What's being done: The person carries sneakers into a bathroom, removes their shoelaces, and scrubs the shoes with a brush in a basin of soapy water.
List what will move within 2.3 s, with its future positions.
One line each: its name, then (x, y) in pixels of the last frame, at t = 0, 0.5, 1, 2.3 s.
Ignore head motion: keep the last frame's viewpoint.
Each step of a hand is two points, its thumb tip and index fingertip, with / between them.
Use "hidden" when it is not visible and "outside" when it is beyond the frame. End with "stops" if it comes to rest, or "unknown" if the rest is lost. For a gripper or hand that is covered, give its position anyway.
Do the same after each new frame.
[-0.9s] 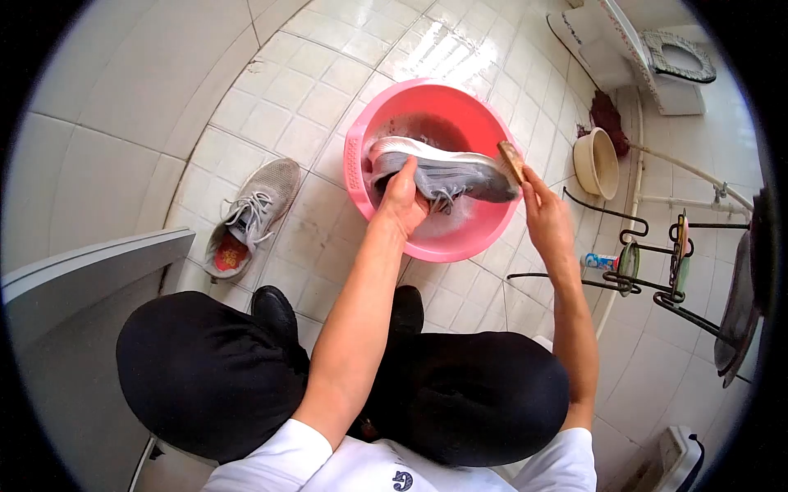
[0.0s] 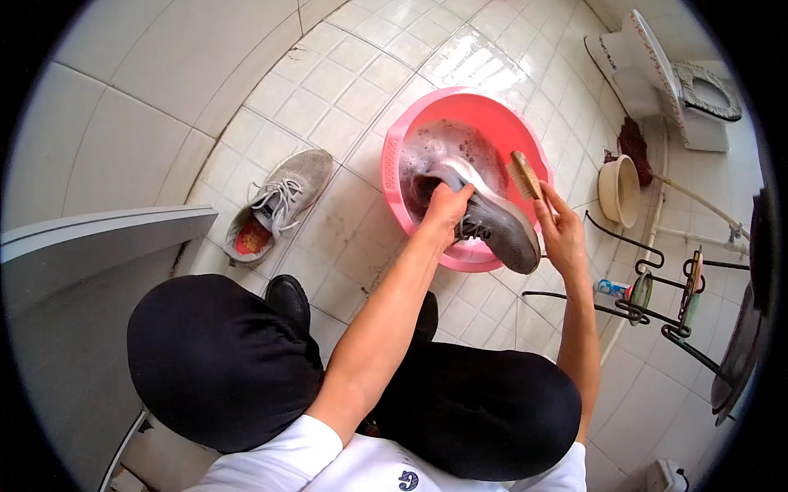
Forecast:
wet gray sneaker with white sole: (478, 213) (470, 168) (456, 166) (460, 176)
wooden scrub brush: (527, 177) (532, 170) (497, 177) (494, 169)
left hand: (472, 182)/(472, 183) (470, 176)/(464, 178) (451, 170)/(442, 171) (433, 117)/(445, 122)
right hand: (539, 203)/(543, 187) (541, 195)/(540, 185) (501, 199)/(505, 176) (503, 200)/(510, 176)

